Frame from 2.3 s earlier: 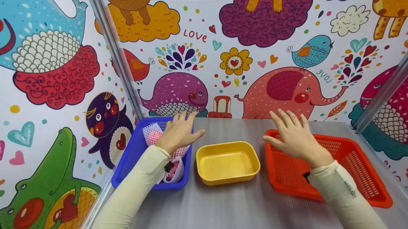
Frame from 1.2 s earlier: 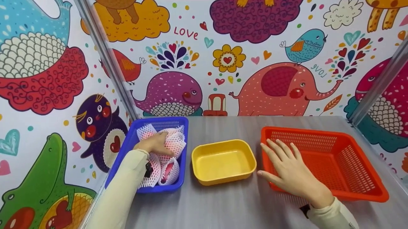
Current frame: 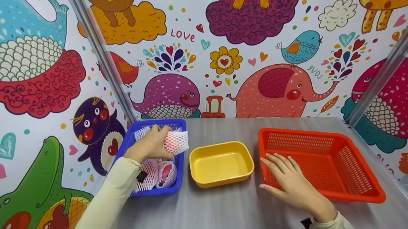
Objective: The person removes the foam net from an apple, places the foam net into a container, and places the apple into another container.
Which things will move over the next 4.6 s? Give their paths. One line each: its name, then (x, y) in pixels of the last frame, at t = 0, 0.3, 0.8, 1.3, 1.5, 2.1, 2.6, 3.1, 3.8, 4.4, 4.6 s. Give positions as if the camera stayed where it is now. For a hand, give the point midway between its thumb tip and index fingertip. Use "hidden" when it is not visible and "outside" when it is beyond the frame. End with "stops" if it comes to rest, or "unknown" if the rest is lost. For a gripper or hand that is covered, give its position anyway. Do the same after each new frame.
red apple: (172, 143) (178, 146) (196, 165) (213, 188) (219, 198) (220, 208) (217, 210) (221, 210) (229, 211) (237, 211) (239, 211)
white foam net: (177, 142) (183, 145) (201, 164) (217, 188) (222, 198) (224, 208) (220, 210) (224, 210) (229, 211) (231, 209) (233, 209)
left hand: (172, 146) (180, 148) (197, 166) (212, 189) (217, 199) (218, 210) (216, 213) (220, 213) (229, 214) (224, 214) (223, 215)
right hand: (260, 175) (261, 176) (263, 182) (262, 188) (260, 192) (255, 203) (240, 215) (235, 215) (229, 217) (236, 216) (238, 216)

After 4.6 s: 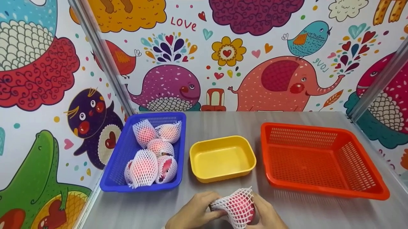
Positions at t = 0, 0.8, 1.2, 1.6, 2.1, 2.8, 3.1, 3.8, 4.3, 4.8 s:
red apple: (242, 209) (254, 208) (256, 207) (256, 203) (275, 168) (284, 139) (280, 146) (287, 149) stops
white foam net: (235, 206) (222, 163) (220, 163) (215, 162) stops
left hand: (225, 212) (211, 169) (211, 167) (210, 171) (208, 190) (209, 198) (208, 201) (211, 197) (211, 195) (200, 179)
right hand: (240, 213) (251, 209) (252, 208) (252, 204) (271, 170) (281, 143) (278, 147) (282, 147) (275, 175) (272, 179)

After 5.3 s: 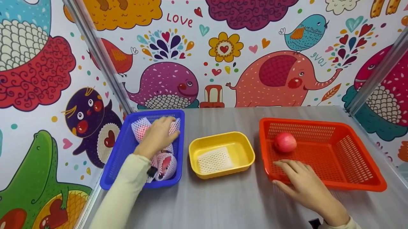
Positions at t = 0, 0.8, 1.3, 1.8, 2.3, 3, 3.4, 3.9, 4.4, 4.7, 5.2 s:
red-yellow apple: (172, 128) (171, 128) (172, 128) (169, 123) (180, 143) (206, 179) (213, 184) (224, 191) (231, 194) (235, 199) (236, 199)
white foam net: (173, 127) (173, 128) (174, 127) (172, 122) (183, 142) (210, 179) (216, 184) (228, 190) (234, 196) (238, 200) (237, 201)
left hand: (178, 129) (169, 133) (169, 131) (169, 125) (181, 146) (208, 182) (215, 186) (225, 193) (231, 196) (233, 199) (233, 201)
right hand: (272, 176) (272, 184) (271, 186) (268, 188) (266, 191) (263, 190) (256, 189) (243, 197) (237, 202) (236, 204) (237, 206)

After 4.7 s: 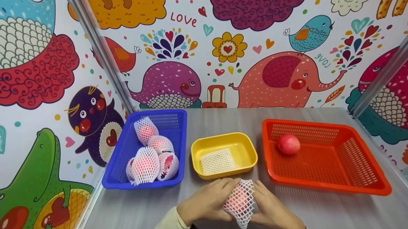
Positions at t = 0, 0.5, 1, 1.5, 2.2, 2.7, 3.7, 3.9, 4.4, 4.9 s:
red-yellow apple: (238, 200) (238, 201) (241, 200) (251, 201) (260, 206) (260, 206) (258, 204) (259, 201) (286, 170) (307, 133)
white foam net: (240, 202) (239, 203) (239, 201) (235, 196) (221, 141) (217, 143) stops
left hand: (235, 201) (235, 203) (224, 203) (216, 199) (206, 148) (204, 151) (211, 185) (210, 190) (211, 194) (211, 198)
right hand: (238, 205) (239, 207) (246, 208) (252, 204) (260, 209) (260, 209) (259, 207) (261, 204) (287, 172) (307, 138)

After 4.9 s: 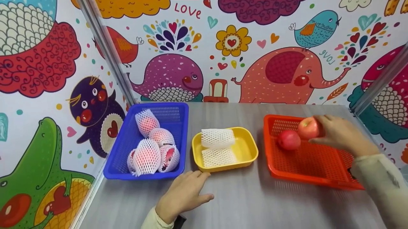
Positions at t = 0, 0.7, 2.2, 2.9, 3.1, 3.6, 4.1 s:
red-yellow apple: (309, 129) (308, 133) (298, 165) stops
left hand: (212, 190) (210, 195) (213, 194) (213, 195) (213, 193) (189, 170) (151, 154)
right hand: (309, 134) (307, 138) (287, 154) (269, 180) (268, 181) (269, 184) (267, 186)

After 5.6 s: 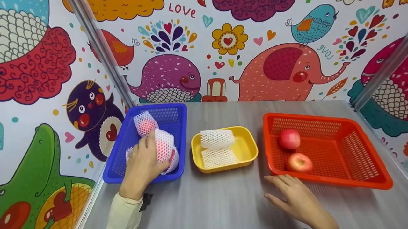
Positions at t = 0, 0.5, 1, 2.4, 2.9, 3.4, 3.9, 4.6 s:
red apple: (162, 148) (187, 160) (210, 180) (237, 194) (243, 190) (249, 190) (254, 191) (255, 193)
white foam net: (163, 146) (190, 159) (213, 179) (239, 195) (240, 191) (235, 187) (225, 153) (227, 149)
left hand: (161, 148) (188, 163) (211, 183) (235, 195) (227, 189) (213, 186) (205, 159) (208, 147)
right hand: (264, 191) (265, 191) (266, 193) (246, 198) (251, 195) (251, 193) (256, 196) (257, 197)

